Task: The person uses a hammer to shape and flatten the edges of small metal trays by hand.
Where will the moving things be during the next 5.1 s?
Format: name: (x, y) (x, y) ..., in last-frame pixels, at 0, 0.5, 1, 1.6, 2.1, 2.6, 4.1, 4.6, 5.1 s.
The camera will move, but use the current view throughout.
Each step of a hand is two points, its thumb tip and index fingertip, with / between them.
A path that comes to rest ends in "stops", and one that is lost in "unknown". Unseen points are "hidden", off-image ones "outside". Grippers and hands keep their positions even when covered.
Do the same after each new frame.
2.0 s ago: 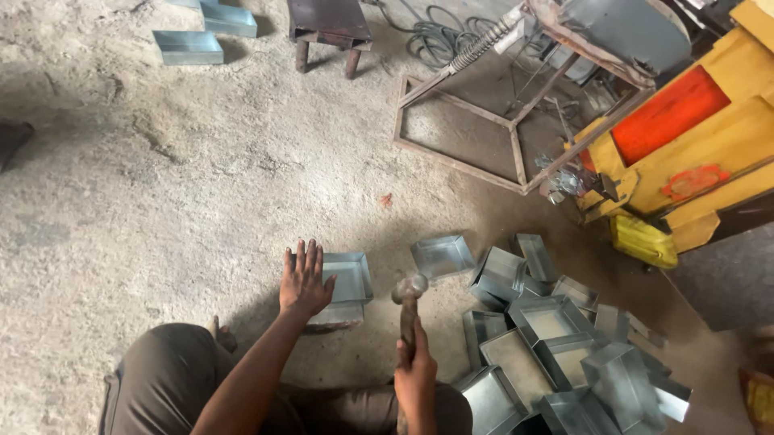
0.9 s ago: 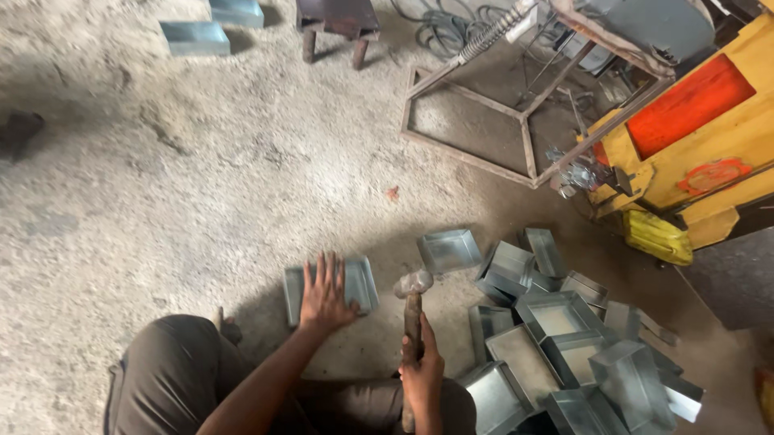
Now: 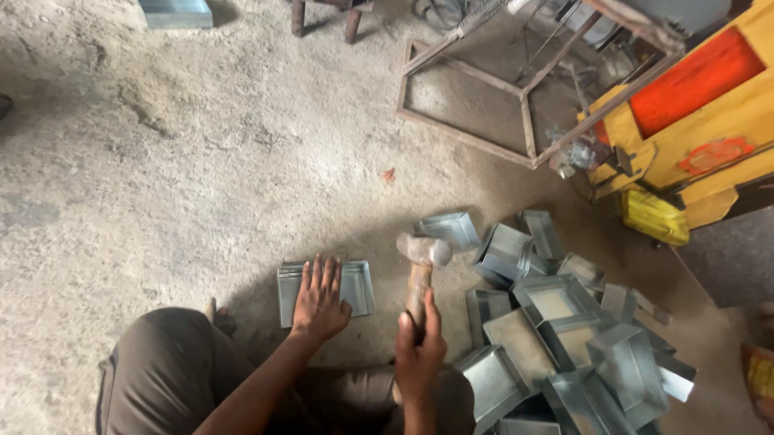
hammer with wooden handle: (418, 288) (404, 311) (419, 306) (445, 323) (384, 300) (362, 292) (430, 293) (389, 287) (369, 271)
small metal tray with black lettering: (325, 292) (325, 295) (328, 284) (336, 273) (351, 288) (344, 281) (328, 275) (356, 282) (345, 275)
left hand: (344, 302)/(333, 261) (309, 274)/(313, 263) (334, 287)/(334, 264) (298, 279)/(278, 253) (304, 301)/(300, 279) (301, 294)/(293, 270) (318, 274)/(321, 248) (300, 286)/(300, 272) (299, 270)/(297, 250)
right hand: (405, 320)/(428, 295) (396, 330)/(411, 306) (408, 339)/(431, 311) (416, 353)/(456, 336) (369, 334)/(395, 306) (362, 325)/(377, 295) (430, 333)/(443, 300) (360, 314)/(403, 281) (369, 322)/(391, 276)

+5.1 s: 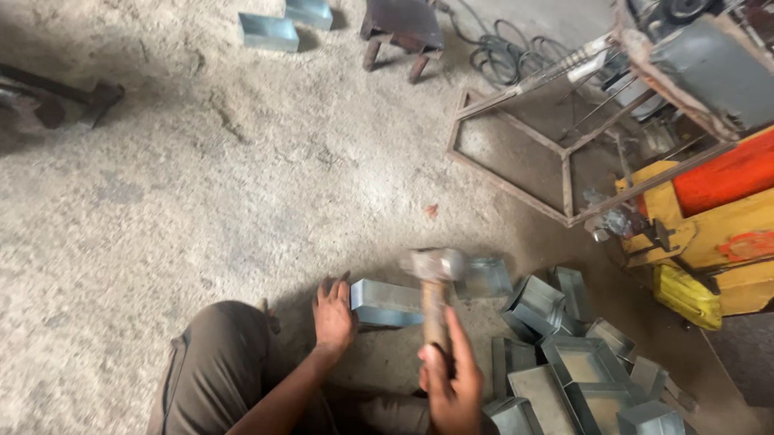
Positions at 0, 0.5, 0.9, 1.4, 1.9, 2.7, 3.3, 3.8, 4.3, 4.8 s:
hammer with wooden handle: (434, 304) (567, 353) (557, 349) (525, 332) (473, 338) (404, 323) (431, 306) (416, 300) (443, 330) (481, 328)
small metal tray with black lettering: (389, 304) (401, 312) (399, 315) (401, 319) (391, 302) (371, 295) (346, 323) (348, 325) (354, 297) (364, 296)
left hand: (348, 294)/(348, 274) (398, 299)/(403, 287) (397, 296)/(401, 288) (398, 299)/(403, 288) (348, 297)/(353, 278) (334, 294)/(337, 273) (344, 275)/(345, 278) (344, 279)/(344, 278) (350, 292)/(346, 273) (376, 291)/(375, 285)
right hand: (431, 352)/(453, 312) (529, 375)/(589, 360) (536, 384)/(570, 354) (509, 367)/(534, 336) (461, 367)/(481, 336) (400, 352)/(415, 322) (423, 334)/(442, 305) (407, 327)/(421, 298) (434, 345)/(452, 320) (461, 347)/(474, 332)

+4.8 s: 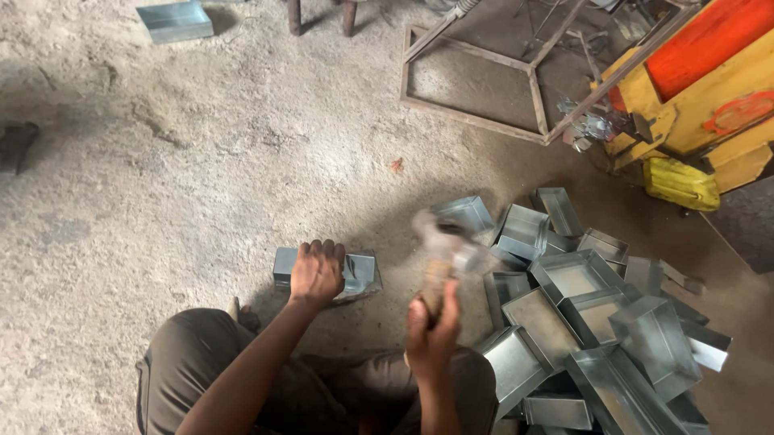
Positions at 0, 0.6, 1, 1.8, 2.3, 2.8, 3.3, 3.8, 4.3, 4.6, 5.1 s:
hammer with wooden handle: (438, 278) (388, 291) (428, 278) (433, 275) (410, 290) (412, 301) (428, 285) (358, 289) (368, 281) (434, 289) (424, 308)
small metal tray with black lettering: (325, 271) (327, 271) (374, 277) (331, 282) (333, 279) (331, 284) (335, 275) (376, 277) (374, 268) (348, 278) (350, 284)
left hand: (336, 263)/(334, 257) (337, 259)/(334, 255) (348, 294)/(334, 269) (338, 283)/(337, 260) (342, 267)/(340, 263) (339, 271)/(336, 264) (345, 281)/(341, 256) (347, 294)/(337, 274) (348, 288)/(336, 266) (348, 279)/(351, 258) (302, 294)/(288, 268)
right hand: (419, 301)/(432, 283) (389, 316)/(405, 284) (423, 327)/(447, 280) (428, 335)/(453, 288) (404, 312)/(419, 282) (405, 330)/(420, 300) (423, 321)/(440, 290) (367, 323)/(365, 288) (373, 320)/(379, 284) (425, 321)/(445, 292) (421, 338)/(441, 309)

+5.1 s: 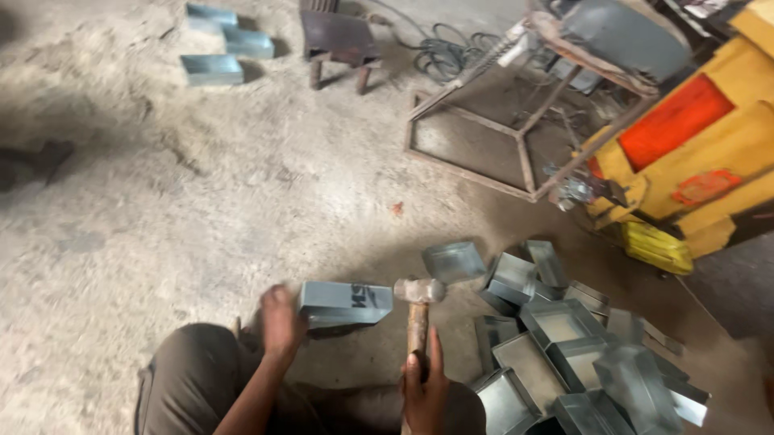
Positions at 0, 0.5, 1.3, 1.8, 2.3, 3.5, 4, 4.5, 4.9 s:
hammer with wooden handle: (417, 326) (368, 308) (343, 306) (389, 315) (410, 291) (345, 303) (382, 310) (402, 314) (382, 301)
small metal tray with black lettering: (345, 303) (357, 299) (364, 305) (343, 302) (347, 293) (347, 297) (334, 286) (329, 287) (315, 262)
left hand: (297, 309)/(287, 282) (315, 312)/(310, 295) (318, 324)/(314, 305) (317, 298)/(318, 275) (339, 275)/(343, 264) (307, 305)/(309, 284) (291, 285)/(288, 286) (292, 286)/(287, 281) (278, 268)/(273, 268)
right hand: (413, 354)/(433, 329) (363, 341)/(377, 312) (346, 335)/(350, 306) (387, 356)/(395, 327) (403, 321)/(412, 293) (345, 333)/(358, 304) (378, 339)/(392, 313) (394, 344)/(411, 320) (378, 330)/(392, 305)

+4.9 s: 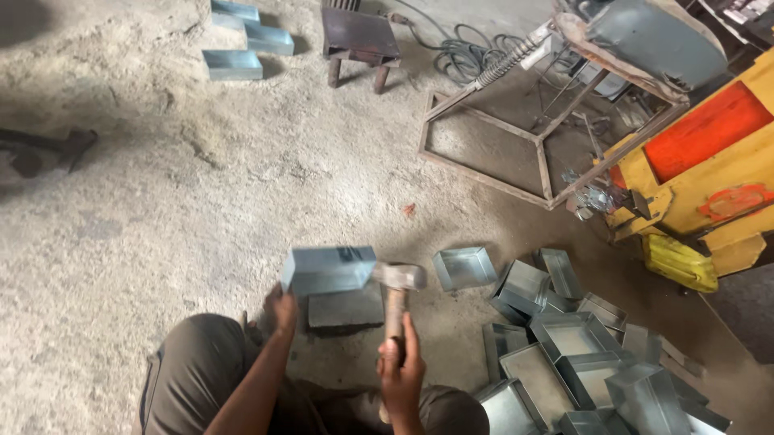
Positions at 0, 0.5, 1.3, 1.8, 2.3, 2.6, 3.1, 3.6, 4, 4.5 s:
hammer with wooden handle: (394, 312) (431, 312) (418, 320) (389, 292) (361, 295) (417, 309) (406, 318) (410, 323) (419, 312) (399, 308)
small metal tray with black lettering: (329, 271) (339, 288) (346, 301) (373, 305) (372, 300) (336, 298) (334, 302) (346, 303) (350, 294) (353, 306)
left hand: (293, 276)/(287, 275) (371, 290)/(365, 267) (351, 300)/(349, 283) (347, 319)/(339, 301) (342, 314)/(337, 301) (339, 296)/(344, 275) (341, 293)/(342, 282) (313, 290)/(315, 276) (344, 276)/(352, 260) (348, 288)/(352, 276)
right hand: (389, 341)/(404, 316) (421, 336)/(438, 314) (410, 353)/(425, 326) (381, 338)/(402, 301) (360, 338)/(369, 301) (407, 343)/(428, 314) (397, 344)/(414, 318) (399, 347)/(428, 322) (408, 349)/(429, 320) (389, 341)/(408, 307)

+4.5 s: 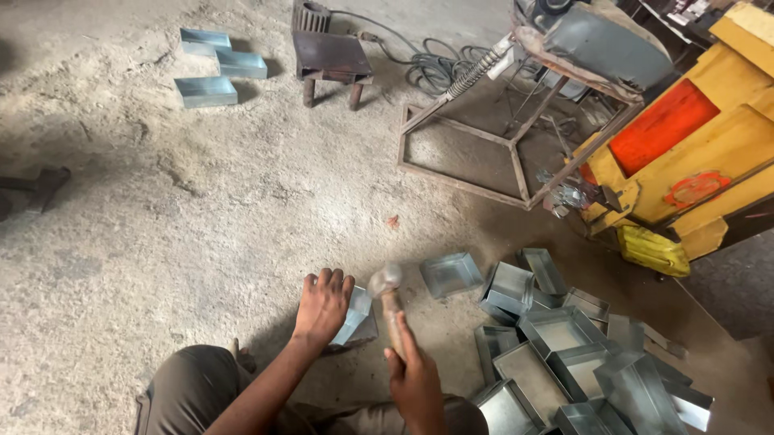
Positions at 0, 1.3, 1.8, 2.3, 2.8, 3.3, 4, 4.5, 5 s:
hammer with wooden handle: (392, 312) (393, 316) (376, 312) (388, 318) (416, 314) (395, 321) (394, 351) (375, 360) hidden
small metal tray with black lettering: (346, 312) (324, 330) (327, 327) (330, 326) (323, 299) (325, 298) (285, 156) (214, 32) hidden
left hand: (339, 294)/(343, 282) (304, 330)/(294, 339) (306, 329)/(295, 337) (304, 322)/(300, 336) (307, 300)/(311, 276) (305, 298)/(309, 283) (245, 153)/(272, 149) (351, 269)/(338, 257) (438, 313)/(443, 272)
right hand: (383, 346)/(401, 310) (384, 348)/(402, 322) (370, 342)/(383, 313) (382, 345)/(396, 320) (405, 348)/(427, 318) (387, 346)/(403, 318) (383, 358)/(389, 337) (369, 364)/(373, 348) (367, 370)/(373, 361)

